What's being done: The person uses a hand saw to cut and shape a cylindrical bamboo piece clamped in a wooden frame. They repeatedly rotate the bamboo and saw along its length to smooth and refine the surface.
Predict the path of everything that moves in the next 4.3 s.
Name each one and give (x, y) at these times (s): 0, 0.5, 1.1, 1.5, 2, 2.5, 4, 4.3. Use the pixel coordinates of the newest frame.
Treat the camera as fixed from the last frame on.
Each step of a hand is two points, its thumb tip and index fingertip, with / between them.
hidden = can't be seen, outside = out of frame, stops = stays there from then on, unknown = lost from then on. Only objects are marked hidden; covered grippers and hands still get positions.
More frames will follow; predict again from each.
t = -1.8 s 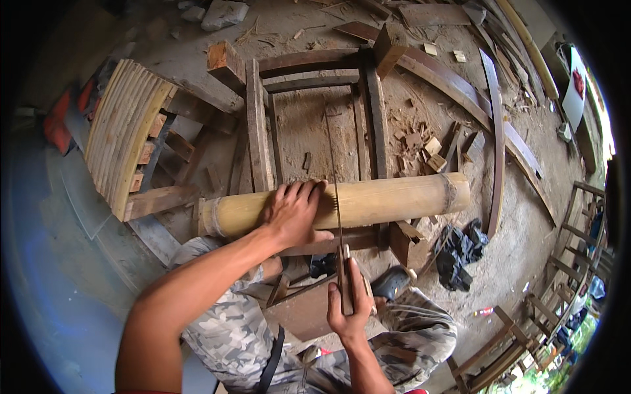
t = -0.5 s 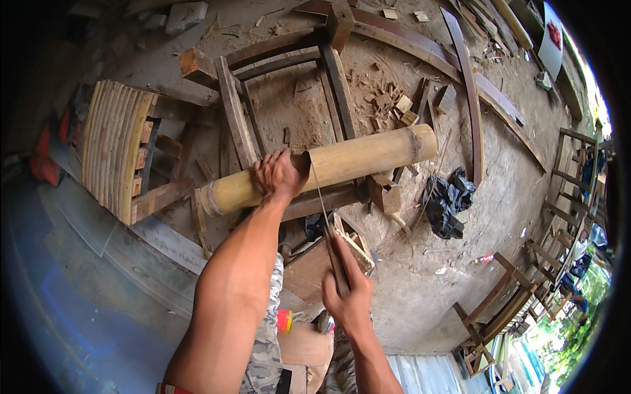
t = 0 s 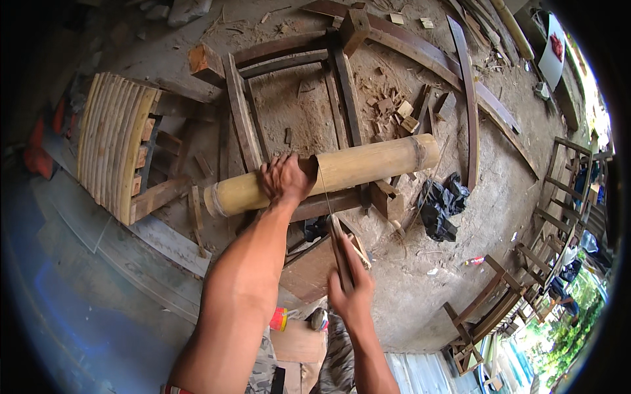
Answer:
hand saw with wooden handle: (330, 215) (326, 210) (335, 227) (337, 255) (339, 261) (340, 257) (335, 238) (318, 168)
right hand: (337, 270)/(343, 234) (331, 253)/(337, 218) (337, 276)/(347, 240) (341, 303)/(349, 267) (342, 314)/(352, 278) (342, 305)/(351, 269) (333, 290)/(348, 238) (317, 207)/(325, 175)

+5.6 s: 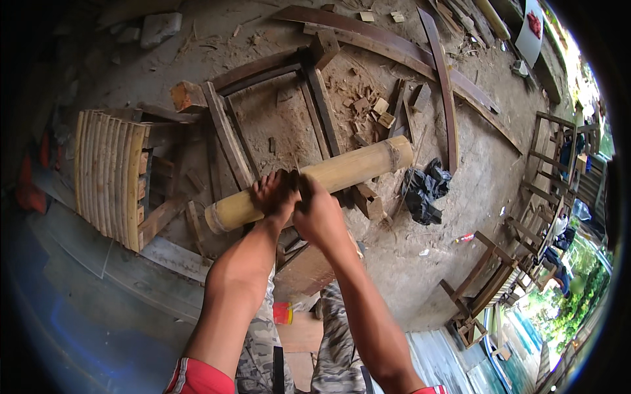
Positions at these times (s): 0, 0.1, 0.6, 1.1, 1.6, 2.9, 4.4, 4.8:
hand saw with wooden handle: (300, 177) (297, 182) (302, 182) (308, 196) (302, 188) (333, 265) (324, 249) (311, 201)
left hand: (294, 182)/(282, 178) (291, 179)/(279, 176) (298, 173)/(283, 171) (296, 169)/(281, 166) (286, 169)/(276, 168) (284, 167)/(275, 168) (284, 173)/(274, 170) (286, 176)/(277, 170)
right hand: (304, 222)/(309, 193) (301, 222)/(306, 192) (309, 214)/(314, 186) (319, 231)/(324, 203) (311, 231)/(313, 200) (344, 307)/(346, 281) (333, 288)/(337, 259) (319, 247)/(322, 217)

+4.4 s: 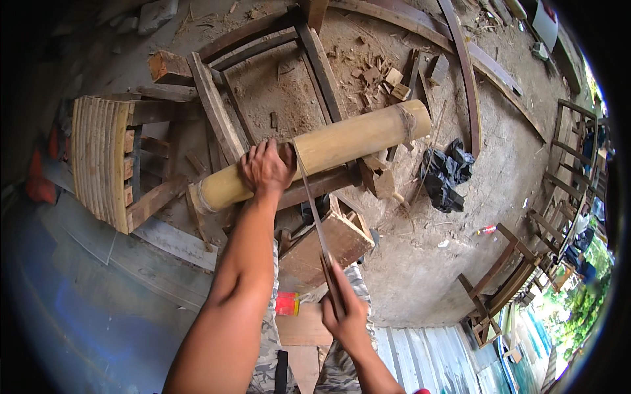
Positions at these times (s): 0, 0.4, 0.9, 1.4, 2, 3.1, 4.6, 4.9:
hand saw with wooden handle: (321, 239) (309, 179) (310, 190) (299, 167) (319, 208) (330, 245) (326, 257) (297, 137)
left hand: (285, 149)/(274, 146) (287, 153)/(277, 146) (291, 152)/(279, 145) (295, 154)/(283, 147) (287, 146)/(279, 146) (288, 144)/(279, 143) (293, 148)/(281, 148) (300, 143)/(287, 144)
right hand: (330, 287)/(336, 253) (316, 236)/(321, 199) (319, 244)/(325, 203) (313, 219)/(317, 179) (334, 266)/(339, 228) (339, 297)/(345, 263) (339, 328)/(349, 278) (307, 168)/(314, 141)

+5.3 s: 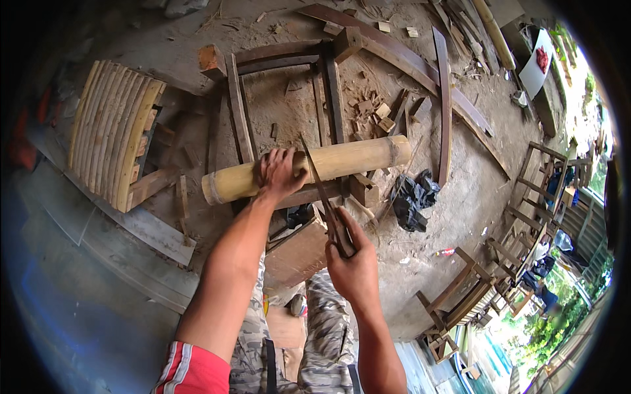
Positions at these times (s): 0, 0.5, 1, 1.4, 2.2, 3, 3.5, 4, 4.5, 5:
hand saw with wooden handle: (325, 202) (325, 203) (323, 196) (326, 206) (309, 160) (314, 167) (318, 176) (320, 180) (320, 208) (322, 193)
left hand: (304, 171)/(289, 151) (293, 189)/(285, 149) stops
right hand: (331, 244)/(341, 211) (331, 242)/(346, 210) (331, 235)/(338, 202) (333, 249)/(340, 209) (315, 191)/(324, 165) (323, 197)/(331, 171) (322, 207)/(330, 181) (327, 215)/(332, 188) (320, 245)/(327, 206) (329, 228)/(329, 191)

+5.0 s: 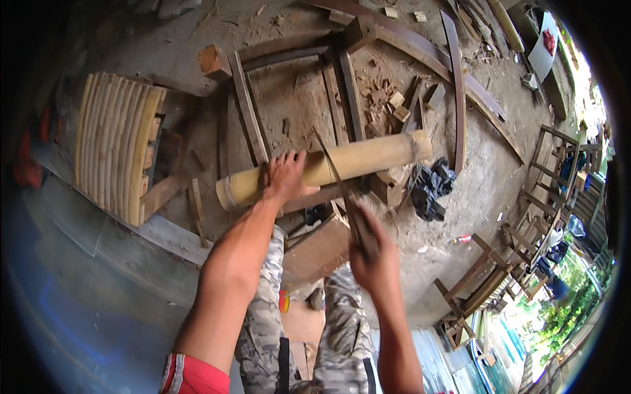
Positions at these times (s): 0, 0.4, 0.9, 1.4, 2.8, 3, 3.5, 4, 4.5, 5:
hand saw with wooden handle: (345, 197) (355, 233) (354, 233) (349, 229) (342, 192) (354, 228) (359, 244) (364, 261) (357, 251) (354, 255)
left hand: (314, 190)/(302, 150) (315, 190)/(302, 150) (313, 191)/(301, 150) (309, 190)/(297, 151) (312, 152)/(299, 158) (308, 150)/(297, 159) (305, 155)/(297, 161) (306, 156)/(298, 160) (316, 145)/(306, 157) (313, 146)/(296, 159)
right hand: (354, 233)/(352, 195) (368, 286)/(372, 245) (363, 288)/(370, 248) (351, 284)/(358, 242) (352, 235)/(359, 202) (365, 269)/(371, 229) (367, 290)/(373, 249) (368, 303)/(376, 264) (362, 305)/(374, 267) (359, 314)/(367, 277)

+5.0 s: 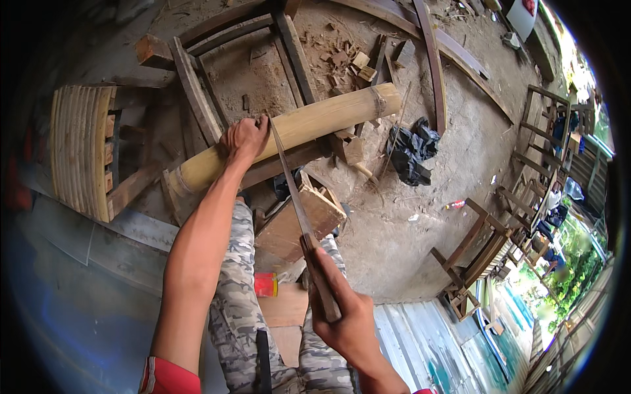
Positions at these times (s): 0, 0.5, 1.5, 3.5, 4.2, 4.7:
hand saw with wooden handle: (303, 222) (304, 220) (310, 230) (305, 224) (286, 151) (287, 151)
left hand: (267, 115)/(253, 131) (257, 126)/(249, 134) (257, 120)/(247, 135) (260, 125)/(256, 139) (266, 121)/(263, 134) (268, 124)/(265, 135)
right hand: (317, 292)/(318, 246) (307, 283)/(316, 227) (313, 293)/(325, 240) (319, 278)/(319, 232) (303, 203)/(301, 163) (302, 208)/(302, 166)

